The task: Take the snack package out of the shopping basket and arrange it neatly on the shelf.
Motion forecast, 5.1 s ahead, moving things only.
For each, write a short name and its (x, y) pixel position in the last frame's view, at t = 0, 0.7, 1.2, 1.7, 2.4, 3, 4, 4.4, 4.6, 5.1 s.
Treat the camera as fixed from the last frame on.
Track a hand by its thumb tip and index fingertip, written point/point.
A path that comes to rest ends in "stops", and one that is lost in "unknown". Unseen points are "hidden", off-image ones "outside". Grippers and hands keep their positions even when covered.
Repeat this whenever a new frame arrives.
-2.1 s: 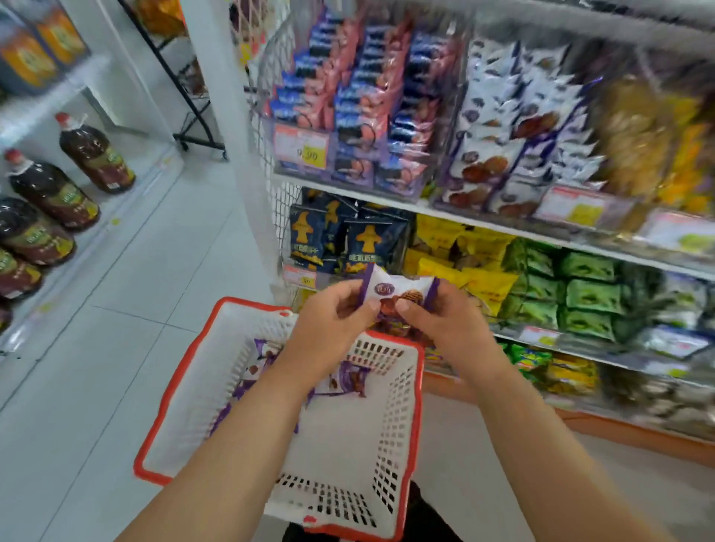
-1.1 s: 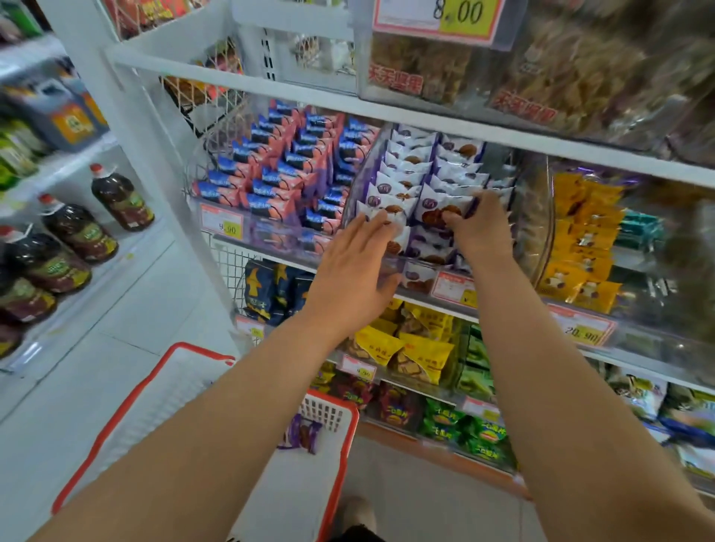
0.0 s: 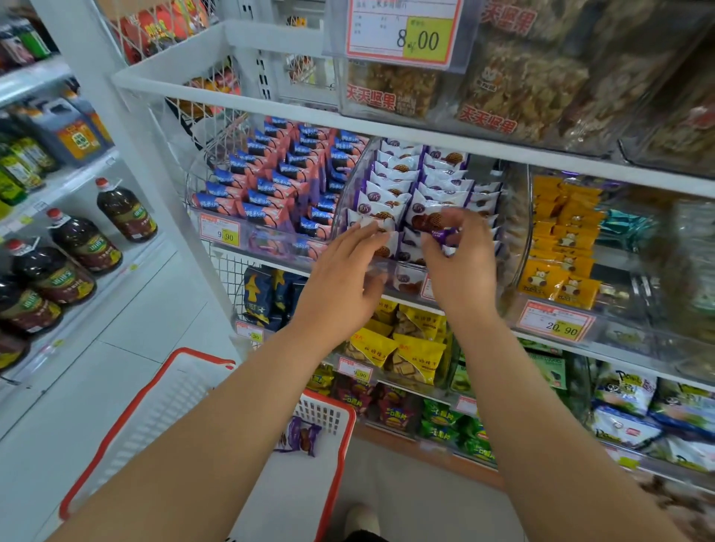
purple and white snack packet: (238, 439) (238, 439) (239, 439) (181, 451) (286, 351) (402, 270) (443, 222) (441, 224) stops
left hand: (382, 272)/(385, 232) (170, 451)/(179, 438) (147, 460)/(155, 447) (173, 480)/(184, 439) (272, 349)/(284, 339) (395, 257)/(409, 237) (427, 252)/(421, 212) (432, 248)/(421, 214) stops
right hand: (424, 234)/(442, 211) (239, 486)/(246, 481) (235, 465)/(249, 454) (213, 458)/(206, 455) (299, 340)/(304, 332) (395, 278)/(404, 244) (435, 223)/(466, 210) (424, 231)/(440, 216) (463, 191)/(456, 205) (477, 165)/(449, 194)

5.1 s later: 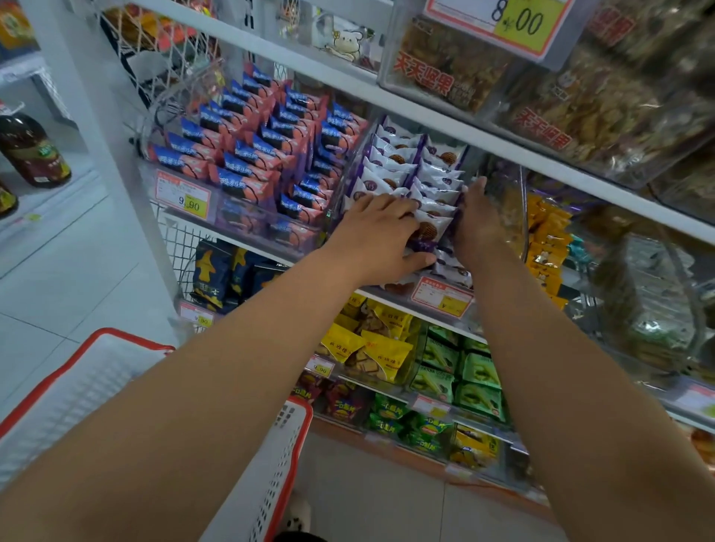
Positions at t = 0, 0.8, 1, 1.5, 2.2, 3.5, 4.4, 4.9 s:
purple and white snack packet: (246, 428) (246, 428) (246, 428) (238, 422) (189, 438) (433, 260) (422, 246) (422, 245)
left hand: (431, 253)/(417, 217) (344, 279)/(349, 254) (203, 354)/(216, 341) (89, 460)/(105, 442) (104, 455)/(123, 421) (392, 261)/(393, 232) (415, 277)/(410, 242) (417, 279)/(409, 247)
right hand: (480, 171)/(442, 195) (390, 299)/(392, 270) (264, 397)/(255, 387) (215, 438)/(219, 434) (178, 451)/(180, 437) (438, 261)/(453, 247) (442, 242)/(444, 252) (449, 251)/(465, 233)

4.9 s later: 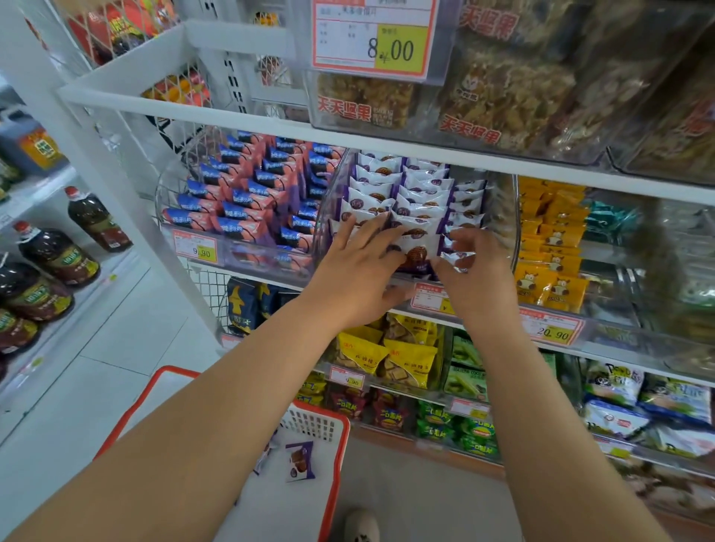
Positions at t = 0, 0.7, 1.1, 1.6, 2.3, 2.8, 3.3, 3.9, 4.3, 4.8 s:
purple and white snack packet: (180, 521) (180, 521) (181, 513) (167, 498) (273, 374) (444, 244) (421, 252) (417, 248) (421, 257) (421, 261)
left hand: (409, 286)/(400, 256) (187, 428)/(197, 428) (143, 488)/(152, 485) (171, 493)/(187, 458) (266, 370)/(265, 363) (382, 296)/(371, 239) (388, 298)/(398, 253) (399, 309)/(410, 260) (410, 285)/(407, 253) (373, 259)/(384, 255)
right hand: (435, 254)/(451, 233) (243, 447)/(246, 448) (203, 519)/(202, 519) (193, 482)/(190, 491) (289, 380)/(296, 381) (450, 244)/(463, 222) (416, 259)/(415, 246) (444, 238)/(436, 244) (436, 250)/(444, 268) (436, 225)/(429, 215)

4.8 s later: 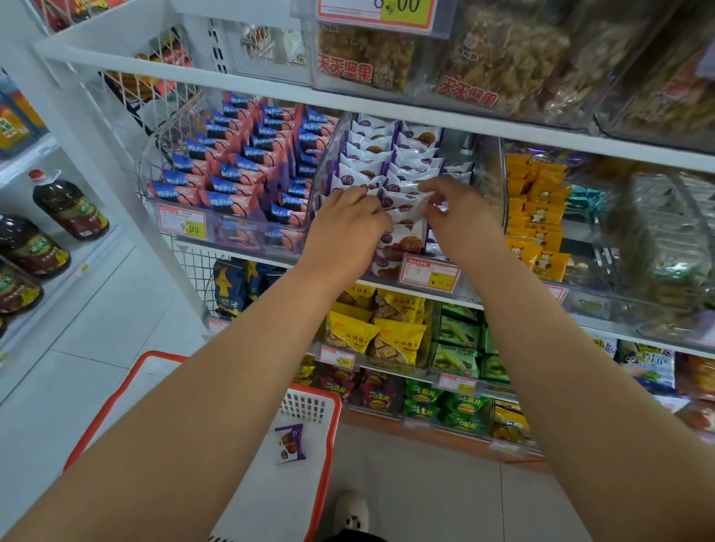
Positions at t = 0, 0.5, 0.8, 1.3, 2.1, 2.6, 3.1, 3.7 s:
purple and white snack packet: (289, 444) (289, 444) (289, 444) (289, 444) (289, 444) (285, 447) (244, 406) (384, 275)
left hand: (366, 232)/(376, 229) (407, 245)/(406, 227) (413, 246)/(414, 222) (392, 234)/(389, 208) (161, 439)/(171, 424) (172, 448)/(181, 436) (242, 413)/(243, 393) (386, 288)/(373, 261)
right hand: (428, 199)/(421, 190) (446, 205)/(433, 209) (454, 202)/(439, 197) (444, 214)/(421, 188) (251, 451)/(247, 449) (284, 458)/(293, 433) (232, 426)/(264, 391) (398, 287)/(403, 269)

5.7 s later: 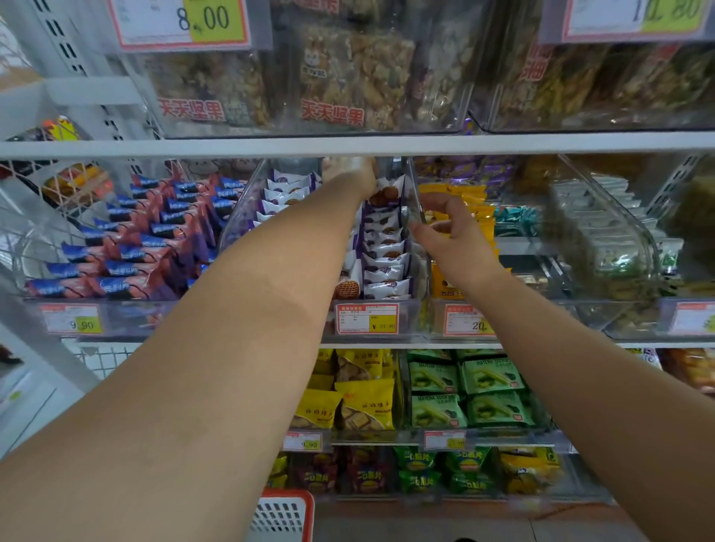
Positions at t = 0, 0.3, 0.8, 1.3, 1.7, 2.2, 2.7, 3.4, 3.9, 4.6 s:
purple and white snack packet: outside outside outside outside outside outside outside outside outside (327, 413)
left hand: (376, 179)/(375, 172) (385, 190)/(379, 172) (349, 252)/(339, 229) (312, 279)/(318, 256) (314, 276)/(321, 250) (265, 311)/(272, 292) outside outside outside (325, 416)/(319, 376)
right hand: (413, 218)/(421, 195) (412, 220)/(417, 198) (417, 219)/(403, 201) (340, 268)/(348, 266) (342, 247)/(351, 266) (289, 291)/(286, 268) outside outside outside (332, 416)/(344, 380)

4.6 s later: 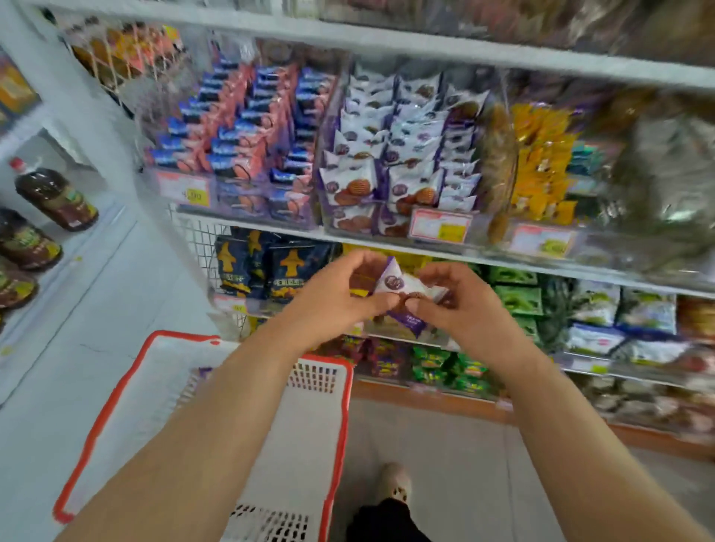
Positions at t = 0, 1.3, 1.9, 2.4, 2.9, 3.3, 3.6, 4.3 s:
purple and white snack packet: (407, 295) (464, 111) (463, 118) (471, 124) (477, 110) hidden hidden hidden
purple and white snack packet: (226, 448) (226, 448) (226, 448) (226, 448) (226, 448) (226, 448) (230, 444) (257, 422)
left hand: (399, 299)/(396, 270) (452, 114)/(456, 97) (452, 114)/(458, 102) (474, 124)/(467, 116) (406, 201)/(411, 189) (204, 400)/(211, 390) (220, 449)/(224, 429) (248, 424)/(250, 402)
right hand: (403, 301)/(417, 275) (491, 174)/(502, 148) (494, 175)/(502, 147) (494, 174)/(502, 146) (432, 231)/(435, 221) (257, 401)/(258, 404) (252, 412)/(253, 415) (275, 421)/(271, 421)

